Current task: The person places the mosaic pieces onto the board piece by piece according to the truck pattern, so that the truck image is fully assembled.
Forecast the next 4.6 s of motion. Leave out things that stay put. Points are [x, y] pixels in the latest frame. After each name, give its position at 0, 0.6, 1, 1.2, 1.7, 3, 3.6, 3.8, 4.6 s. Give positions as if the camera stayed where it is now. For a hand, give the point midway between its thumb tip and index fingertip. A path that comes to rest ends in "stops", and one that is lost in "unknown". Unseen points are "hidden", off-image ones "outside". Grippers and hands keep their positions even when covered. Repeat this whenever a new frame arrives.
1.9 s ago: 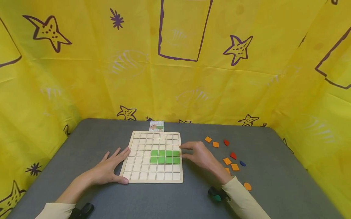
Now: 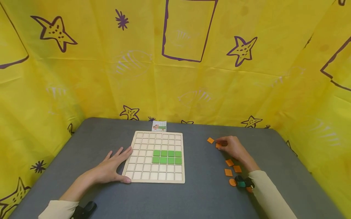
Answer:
orange square tile: [218, 145] [217, 145] [214, 146] [211, 146] [203, 147] [180, 148] [170, 149] [167, 149] [156, 151]
right hand: [215, 146] [215, 145] [211, 146] [209, 147] [200, 147] [176, 149] [166, 149] [162, 150] [151, 153]

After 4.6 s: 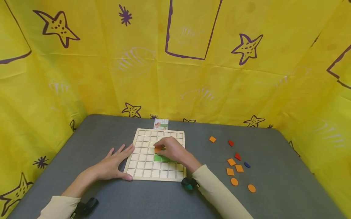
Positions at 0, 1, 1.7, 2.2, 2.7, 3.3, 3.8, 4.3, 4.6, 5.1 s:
right hand: [152, 151] [146, 151] [145, 151] [145, 151] [159, 144] [180, 140] [196, 138] [209, 137] [210, 139] [206, 138]

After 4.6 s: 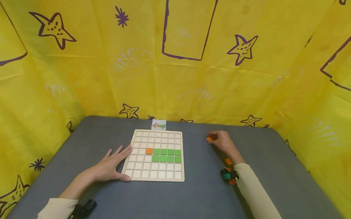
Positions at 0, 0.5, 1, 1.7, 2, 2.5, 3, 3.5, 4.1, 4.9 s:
orange square tile: [209, 139] [206, 139] [198, 139] [183, 140] [177, 141] [167, 142] [158, 141] [152, 144] [150, 145] [149, 145]
right hand: [207, 139] [204, 138] [196, 138] [179, 140] [174, 140] [164, 142] [153, 142] [146, 145] stops

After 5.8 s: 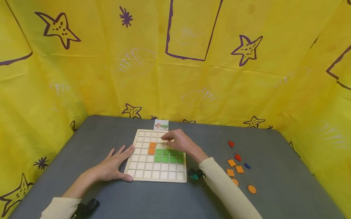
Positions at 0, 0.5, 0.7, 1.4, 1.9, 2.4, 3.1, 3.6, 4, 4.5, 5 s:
red quarter-circle tile: [231, 144] [231, 144] [231, 144] [231, 144] [231, 144] [228, 143] [223, 144] [217, 142] [211, 140] [200, 139] [189, 138]
right hand: [161, 142] [175, 142] [181, 142] [214, 141] [229, 142] [224, 143] [222, 144] [216, 143] [209, 140] [198, 139] [186, 139]

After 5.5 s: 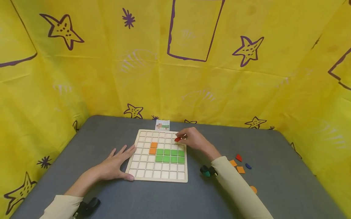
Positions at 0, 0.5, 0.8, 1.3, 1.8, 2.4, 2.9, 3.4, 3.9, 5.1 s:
red quarter-circle tile: [178, 139] [170, 142] [165, 143] [156, 144] [149, 143] stops
right hand: [175, 140] [167, 144] [162, 145] [153, 145] [145, 144] [143, 146] [142, 146] [147, 146] [159, 143] [199, 143]

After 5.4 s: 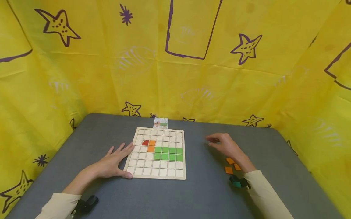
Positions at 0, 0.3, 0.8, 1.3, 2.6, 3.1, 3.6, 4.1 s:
red quarter-circle tile: hidden hidden hidden [237, 152] [230, 148] [221, 146] [211, 145] [202, 144]
right hand: [206, 143] [217, 145] [232, 153] [236, 153] [229, 147] [220, 145] [210, 144] [200, 144]

